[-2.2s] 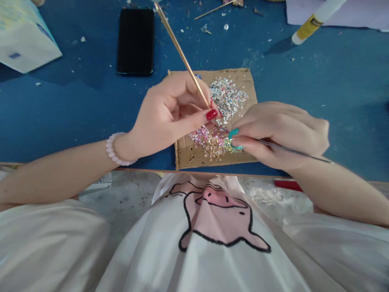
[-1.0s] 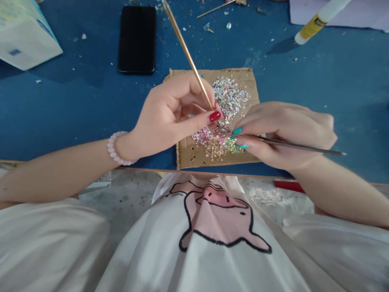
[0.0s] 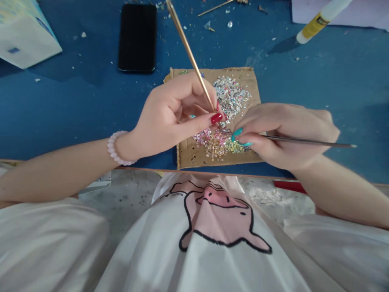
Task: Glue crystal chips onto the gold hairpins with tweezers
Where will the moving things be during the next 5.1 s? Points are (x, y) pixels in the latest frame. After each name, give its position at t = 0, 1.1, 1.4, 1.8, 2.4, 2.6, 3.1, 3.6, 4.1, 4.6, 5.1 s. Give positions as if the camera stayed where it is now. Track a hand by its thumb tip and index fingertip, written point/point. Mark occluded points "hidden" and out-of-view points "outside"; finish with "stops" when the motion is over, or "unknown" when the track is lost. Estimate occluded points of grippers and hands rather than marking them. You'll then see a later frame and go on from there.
right hand: (235, 138)/(241, 143) (238, 141)/(235, 142) (236, 140)/(237, 143) (237, 144)/(237, 148) (237, 145)/(241, 150) (240, 144)/(254, 153) (241, 145)/(240, 150) (240, 145)/(236, 147) (237, 146)/(237, 149) (237, 144)/(236, 146) (238, 146)/(238, 150)

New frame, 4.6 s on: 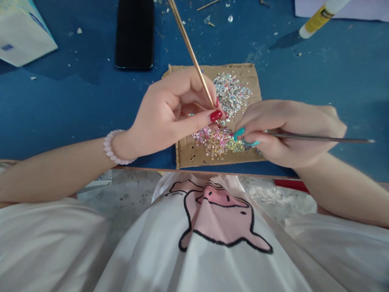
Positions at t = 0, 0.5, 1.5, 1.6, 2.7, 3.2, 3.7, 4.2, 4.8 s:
gold hairpin with pink butterfly ornament: (209, 97) (209, 97) (208, 96) (208, 96) (208, 95) (204, 98) (207, 102) (207, 119) (211, 128)
metal tweezers: (295, 136) (292, 136) (297, 136) (297, 136) (297, 120) (300, 93) (260, 110) (254, 113) (258, 106)
left hand: (216, 122)/(219, 113) (217, 122)/(217, 114) (217, 118)/(216, 112) (216, 117)/(215, 110) (217, 115)/(211, 104) (214, 102)/(201, 99) (214, 110)/(201, 97) (230, 106)/(214, 133) (216, 135)/(212, 138)
right hand: (238, 143)/(236, 145) (238, 144)/(238, 148) (237, 140)/(242, 145) (237, 140)/(243, 146) (249, 116)/(246, 132) (264, 106)/(244, 94) (228, 124)/(225, 110) (229, 127)/(219, 118) (229, 121)/(224, 104)

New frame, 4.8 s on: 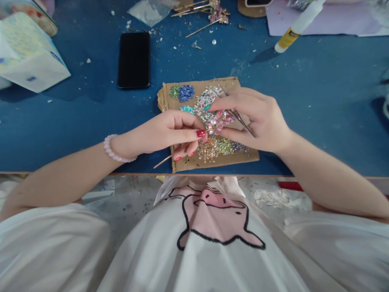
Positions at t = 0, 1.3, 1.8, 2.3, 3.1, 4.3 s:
gold hairpin with pink butterfly ornament: (199, 135) (194, 100) stops
metal tweezers: (236, 114) (227, 133) (225, 133) (225, 134) (224, 133) (221, 136)
left hand: (205, 140)/(202, 143) (198, 108)/(194, 111) (197, 108)/(195, 112) (198, 108)/(196, 111) stops
right hand: (214, 128)/(208, 114) (210, 141)/(212, 141) (209, 139)/(210, 143) (207, 141)/(210, 147) (208, 140)/(208, 142) (203, 141)/(206, 143)

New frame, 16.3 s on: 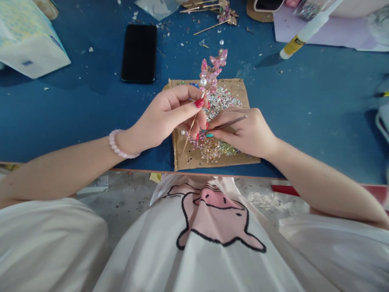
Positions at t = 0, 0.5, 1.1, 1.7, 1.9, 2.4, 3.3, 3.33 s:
left hand: (204, 103)/(203, 107) (203, 105)/(203, 107) (201, 105)/(205, 104) (203, 104)/(205, 103) (204, 104)/(206, 102) (205, 101)/(206, 96) (206, 102)/(206, 100) (206, 102)/(206, 100)

